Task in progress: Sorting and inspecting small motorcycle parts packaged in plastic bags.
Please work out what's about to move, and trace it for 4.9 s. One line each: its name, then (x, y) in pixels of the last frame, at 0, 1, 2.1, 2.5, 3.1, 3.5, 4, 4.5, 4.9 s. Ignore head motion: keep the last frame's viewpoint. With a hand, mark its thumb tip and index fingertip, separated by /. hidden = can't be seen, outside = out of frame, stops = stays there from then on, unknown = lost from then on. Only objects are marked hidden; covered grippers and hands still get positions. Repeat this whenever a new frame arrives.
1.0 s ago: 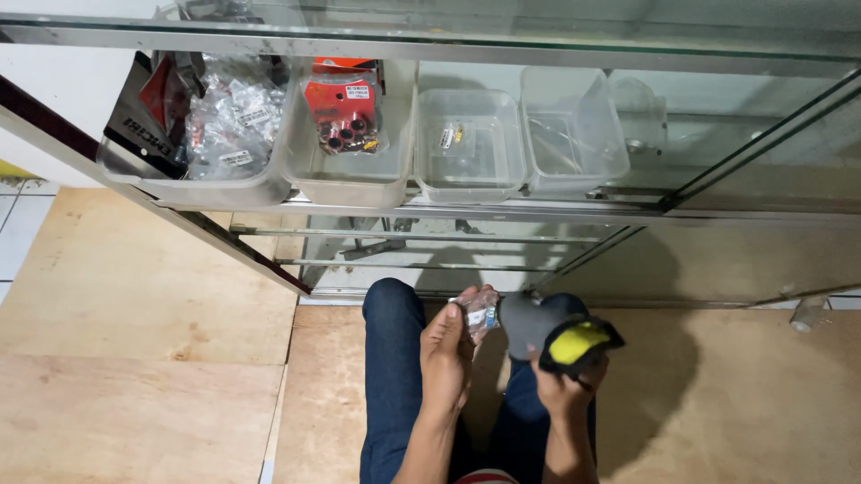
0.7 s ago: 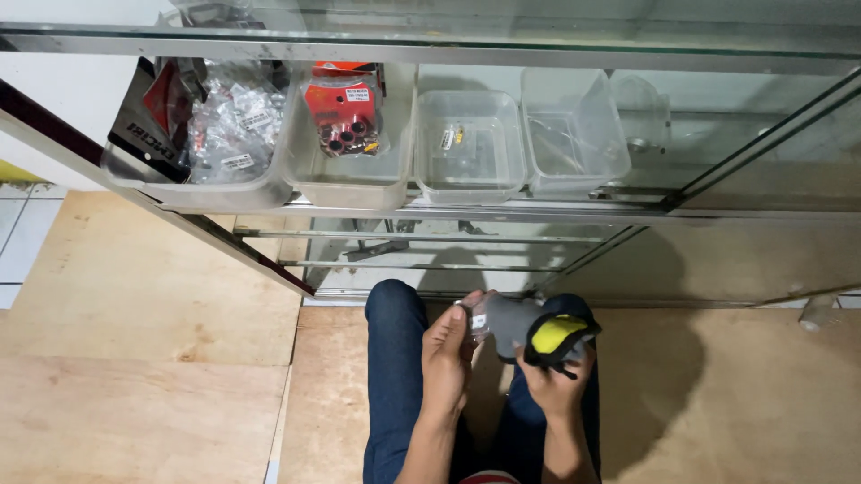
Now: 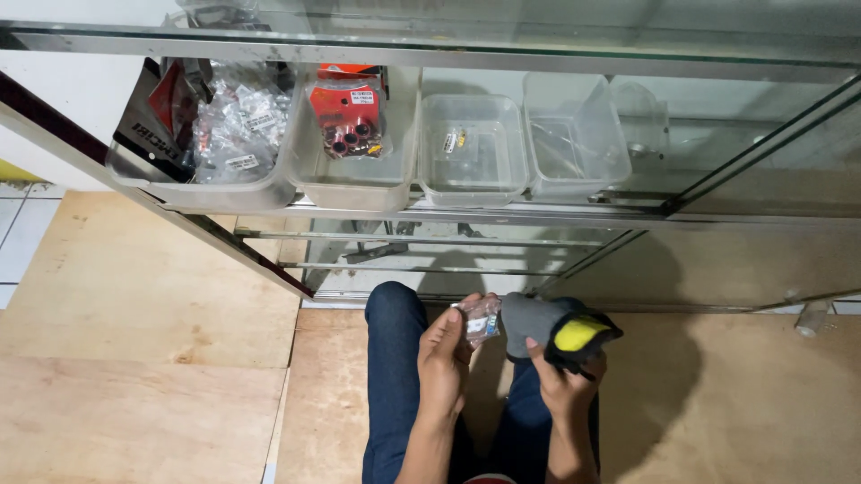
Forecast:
grey and yellow barcode scanner: (558, 332) (511, 306) (504, 299) (508, 298) (508, 306) (523, 295) (481, 333) (479, 337) (520, 315)
small clear labelled bag with blue part: (480, 320) hidden (491, 125) stops
tiny clear parts bag with white label: hidden hidden hidden hidden hidden (433, 285) (469, 288) (473, 287) (477, 301)
left hand: (455, 312)/(479, 296) (487, 117)/(495, 113) (440, 296)/(451, 263) (333, 270)/(318, 256) (213, 108)/(198, 108) (414, 277)/(422, 262) (455, 291)/(466, 277) (459, 292)/(471, 280) (461, 292)/(472, 282)
right hand: (529, 343)/(547, 335) (502, 317)/(505, 309) (495, 314)/(498, 302) (498, 309)/(503, 301) (500, 317)/(507, 309) (506, 302)/(521, 296) (485, 329)/(487, 313) (489, 333)/(490, 315) (518, 323)/(524, 298)

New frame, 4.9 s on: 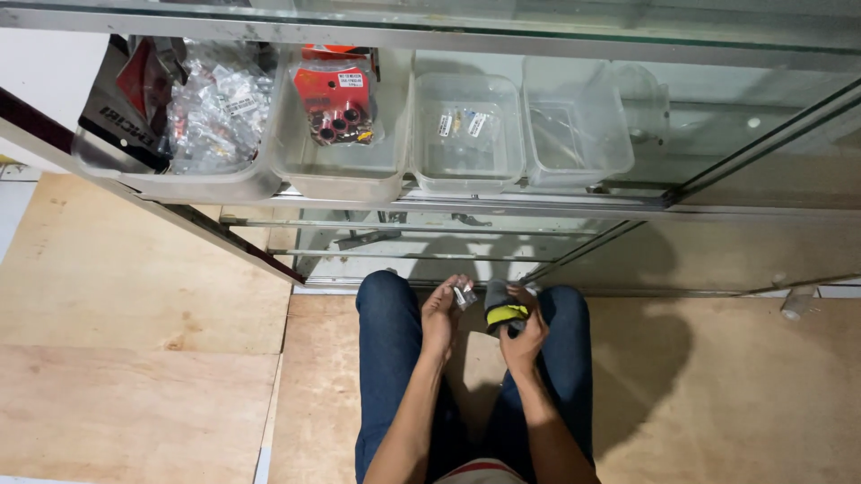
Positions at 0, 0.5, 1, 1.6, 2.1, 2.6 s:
grey and yellow barcode scanner: (504, 311) (497, 308) (486, 312) (483, 312) (485, 324) (473, 333)
right hand: (502, 318)/(509, 294) (486, 319)/(498, 305) (477, 322)/(491, 307) (475, 326)/(488, 309) (485, 321)/(489, 307) (477, 328)/(479, 312)

